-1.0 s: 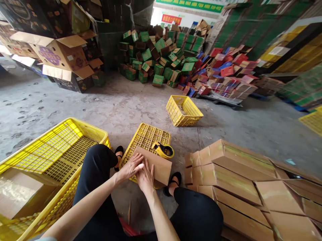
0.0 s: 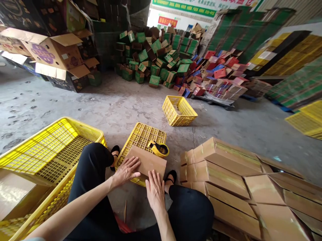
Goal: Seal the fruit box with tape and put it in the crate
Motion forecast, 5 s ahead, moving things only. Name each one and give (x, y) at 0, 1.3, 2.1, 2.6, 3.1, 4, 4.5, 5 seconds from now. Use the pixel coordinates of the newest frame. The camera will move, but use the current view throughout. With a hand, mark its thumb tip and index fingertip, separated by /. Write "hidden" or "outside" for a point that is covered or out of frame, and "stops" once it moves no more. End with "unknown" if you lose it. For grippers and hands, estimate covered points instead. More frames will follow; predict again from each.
left hand: (141, 175)/(142, 163) (137, 175)/(136, 160) (150, 175)/(151, 163) (158, 183)/(160, 169) (157, 176)/(160, 166) (136, 164)/(135, 152) (139, 174)/(142, 163) (133, 157)/(131, 149)
right hand: (147, 179)/(148, 170) (130, 156)/(131, 150) (155, 173)/(158, 167) (169, 164)/(163, 160) (162, 184)/(157, 177) unknown

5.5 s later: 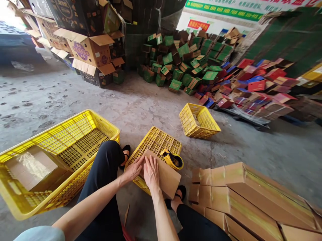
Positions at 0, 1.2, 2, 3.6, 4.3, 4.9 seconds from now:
small brown cardboard fruit box: (159, 174) (158, 176) (158, 177) (167, 181) (162, 173) (163, 175)
left hand: (141, 165)/(145, 156) (145, 167)/(148, 158) (145, 173)/(147, 164) (149, 165)/(154, 166) (156, 175)/(160, 163) (156, 181)/(160, 165)
right hand: (145, 165)/(146, 157) (169, 180)/(174, 174) (160, 191)/(167, 185) (154, 186)/(170, 173) (151, 182)/(161, 167) (164, 176)/(167, 165)

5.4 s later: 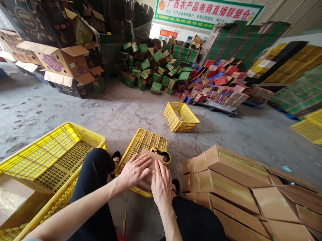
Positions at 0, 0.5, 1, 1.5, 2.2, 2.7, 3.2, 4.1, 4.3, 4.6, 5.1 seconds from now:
left hand: (147, 169)/(151, 159) (147, 189)/(151, 165) (142, 189)/(149, 168) (141, 189)/(146, 170) (134, 185)/(140, 175) (132, 183)/(138, 173) (139, 181)/(144, 162) (141, 179)/(143, 160) (146, 187)/(145, 163) (146, 194)/(146, 163) (145, 191)/(150, 172)
right hand: (155, 171)/(155, 160) (149, 182)/(157, 165) (149, 184)/(151, 169) (145, 183)/(147, 168) (139, 180)/(139, 166) (131, 179)/(134, 163) (140, 178)/(139, 165) (150, 171)/(155, 158) (150, 177)/(158, 162) (150, 192)/(156, 176) (151, 191)/(155, 178)

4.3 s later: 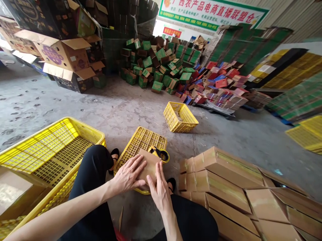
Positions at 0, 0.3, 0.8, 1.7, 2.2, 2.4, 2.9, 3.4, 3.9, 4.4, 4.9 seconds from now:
left hand: (146, 184)/(146, 161) (146, 191)/(147, 162) (145, 189)/(150, 170) (137, 180)/(142, 174) (135, 179)/(138, 168) (136, 179)/(139, 169) (142, 186)/(152, 169) (141, 191)/(151, 173) (134, 181)/(141, 170) (136, 181)/(142, 175) (137, 179)/(136, 159)
right hand: (150, 175)/(158, 161) (150, 190)/(157, 174) (150, 189)/(155, 176) (140, 166)/(136, 156) (139, 177)/(135, 162) (141, 185)/(139, 170) (148, 187)/(151, 173) (155, 179)/(155, 167) (149, 184)/(159, 165) (140, 186)/(148, 167) (131, 181)/(134, 163)

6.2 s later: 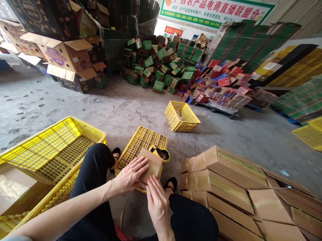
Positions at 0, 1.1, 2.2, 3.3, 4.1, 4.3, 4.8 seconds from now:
left hand: (141, 182)/(150, 165) (142, 184)/(143, 157) unknown
right hand: (149, 187)/(149, 174) (154, 176)/(160, 164) (129, 177)/(131, 163) (130, 163)/(134, 156) (155, 177)/(162, 171) (154, 178)/(158, 170) (147, 175)/(154, 168)

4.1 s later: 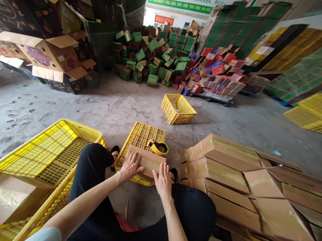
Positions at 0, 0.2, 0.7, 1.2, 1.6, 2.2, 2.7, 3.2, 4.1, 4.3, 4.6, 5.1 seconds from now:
left hand: (144, 167)/(142, 156) (150, 171)/(152, 162) (133, 161)/(135, 153) (128, 153)/(132, 151) (133, 162)/(134, 154) (157, 181)/(156, 165) (144, 168)/(145, 158) (141, 166)/(138, 153) (133, 167)/(131, 156) (135, 168)/(134, 159) (135, 171)/(136, 162) (145, 166)/(145, 158)
right hand: (155, 170)/(162, 163) (154, 171)/(158, 163) (147, 169)/(153, 162) (128, 160)/(130, 151) (146, 171)/(151, 163) (163, 168)/(165, 162) (165, 169)/(166, 164) (158, 178)/(162, 171) (150, 178)/(156, 171) (142, 173)/(145, 165) (142, 174)/(142, 165) (143, 170)/(144, 162)

